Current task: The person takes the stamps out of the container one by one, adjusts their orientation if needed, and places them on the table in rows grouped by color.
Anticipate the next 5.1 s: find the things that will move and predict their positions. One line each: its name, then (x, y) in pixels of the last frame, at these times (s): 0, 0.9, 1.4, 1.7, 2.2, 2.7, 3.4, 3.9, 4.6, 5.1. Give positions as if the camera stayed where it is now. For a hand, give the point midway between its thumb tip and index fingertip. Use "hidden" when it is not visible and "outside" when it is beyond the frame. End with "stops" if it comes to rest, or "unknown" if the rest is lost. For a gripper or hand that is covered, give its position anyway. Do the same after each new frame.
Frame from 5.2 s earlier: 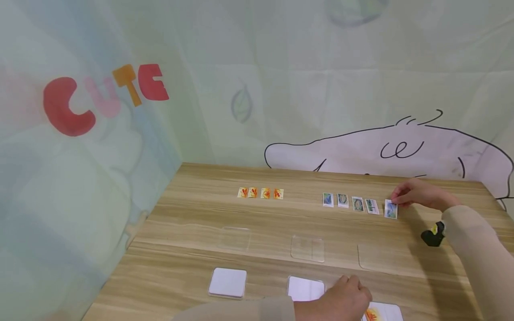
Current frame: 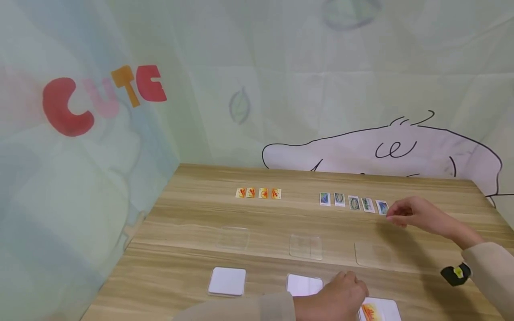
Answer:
right hand: (375, 217) (377, 229) (379, 235) (379, 242) (375, 257) (368, 276) (364, 292) (362, 296) stops

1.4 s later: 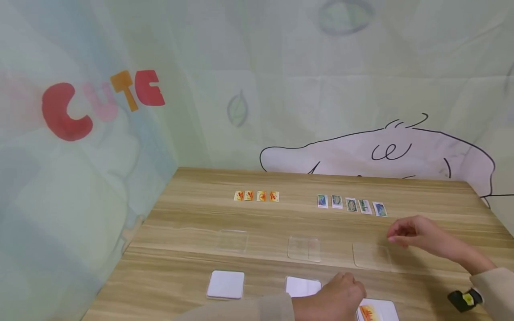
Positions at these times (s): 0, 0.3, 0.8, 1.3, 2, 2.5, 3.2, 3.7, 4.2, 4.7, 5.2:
right hand: (376, 236) (376, 243) (373, 258) (366, 276) (362, 292) (360, 297) (356, 298) (357, 297) stops

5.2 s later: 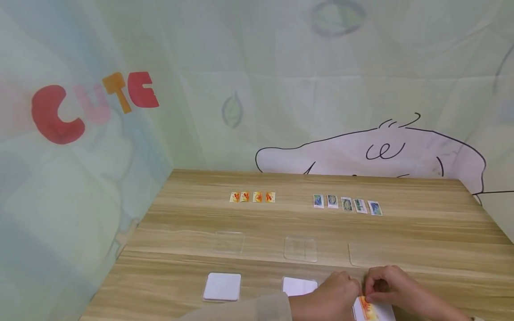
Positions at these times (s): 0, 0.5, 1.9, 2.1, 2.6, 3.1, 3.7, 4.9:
orange and yellow stamp: (369, 309) (372, 307) (373, 298) (374, 294) (373, 284) (369, 272) (362, 260) hidden
right hand: (355, 293) (356, 292) (361, 285) (362, 281) (361, 272) (358, 260) (350, 248) unknown

